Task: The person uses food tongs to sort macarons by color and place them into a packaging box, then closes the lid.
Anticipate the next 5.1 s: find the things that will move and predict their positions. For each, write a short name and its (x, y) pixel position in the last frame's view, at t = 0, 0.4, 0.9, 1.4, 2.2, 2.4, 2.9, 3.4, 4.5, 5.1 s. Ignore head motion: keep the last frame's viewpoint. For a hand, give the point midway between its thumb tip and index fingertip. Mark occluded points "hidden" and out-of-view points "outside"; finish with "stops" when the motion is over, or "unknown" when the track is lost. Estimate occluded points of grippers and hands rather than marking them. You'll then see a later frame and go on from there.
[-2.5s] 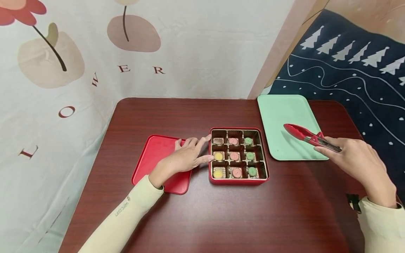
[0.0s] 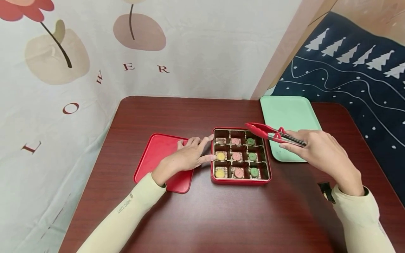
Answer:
red and steel food tongs: (278, 136) (270, 137) (261, 138) (252, 140) (247, 141) (247, 141) (246, 141) (246, 141) (249, 143) (256, 138)
right hand: (279, 141) (272, 142) (264, 143) (255, 144) (248, 145) (247, 146) (247, 146) (247, 146) (251, 146) (255, 143)

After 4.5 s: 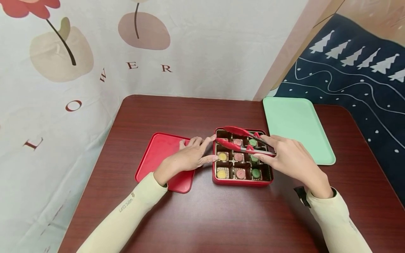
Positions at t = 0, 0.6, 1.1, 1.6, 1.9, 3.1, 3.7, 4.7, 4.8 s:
red and steel food tongs: (251, 143) (259, 139) (268, 134) (277, 131) (283, 131) (304, 133) (315, 134) (339, 140) (342, 141)
right hand: (253, 147) (257, 143) (266, 135) (276, 135) (281, 135) (302, 138) (314, 139) (337, 146) (342, 147)

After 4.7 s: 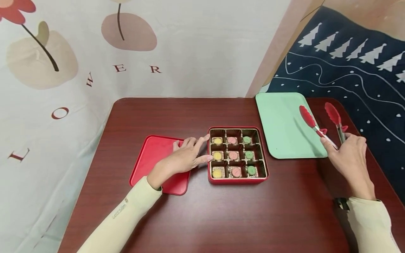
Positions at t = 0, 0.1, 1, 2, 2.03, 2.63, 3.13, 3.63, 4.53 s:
red and steel food tongs: (332, 133) (335, 134) (348, 140) (353, 146) (353, 146) (354, 148) (352, 149) stops
right hand: (331, 139) (336, 140) (351, 148) (356, 154) (357, 154) (357, 156) (352, 160) unknown

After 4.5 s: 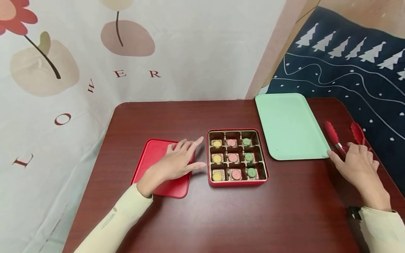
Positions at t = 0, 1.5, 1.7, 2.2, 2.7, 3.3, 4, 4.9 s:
red square tin lid: (163, 168) (165, 169) (165, 168) (166, 169) (166, 168) (166, 169) (170, 167) (174, 164)
left hand: (198, 152) (160, 165) (158, 166) (155, 168) (153, 168) (148, 170) (139, 163) (143, 158)
right hand: (338, 149) (306, 146) (304, 146) (301, 148) (298, 149) (296, 151) (291, 152) (277, 149)

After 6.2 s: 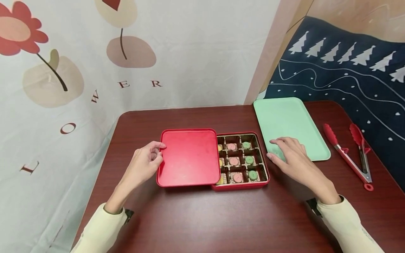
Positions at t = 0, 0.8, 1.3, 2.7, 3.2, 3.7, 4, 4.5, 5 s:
red square tin lid: (189, 157) (203, 155) (210, 153) (222, 150) (225, 145) (227, 140) (229, 137) (231, 133) (234, 131)
left hand: (156, 152) (171, 149) (178, 148) (189, 144) (190, 139) (193, 138) (193, 140) (195, 136) (195, 137)
right hand: (264, 150) (253, 149) (249, 148) (242, 146) (246, 140) (254, 138) (256, 133) (254, 134) (258, 138)

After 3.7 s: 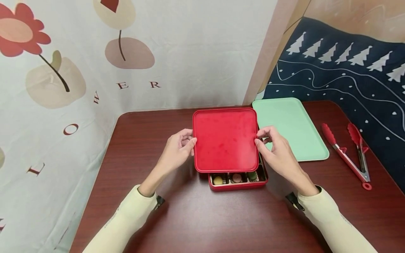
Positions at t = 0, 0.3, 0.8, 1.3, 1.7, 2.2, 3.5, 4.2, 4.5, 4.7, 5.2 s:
red square tin lid: (225, 141) (228, 137) (229, 133) (233, 131) (232, 137) (233, 142) (236, 153) (235, 157) (235, 159) stops
left hand: (191, 138) (192, 140) (194, 136) (193, 137) (193, 134) (199, 140) (206, 157) (207, 160) (207, 162) (205, 164) (204, 184)
right hand: (253, 138) (255, 133) (252, 134) (256, 138) (255, 139) (257, 139) (253, 151) (254, 155) (253, 156) (253, 156) (258, 178)

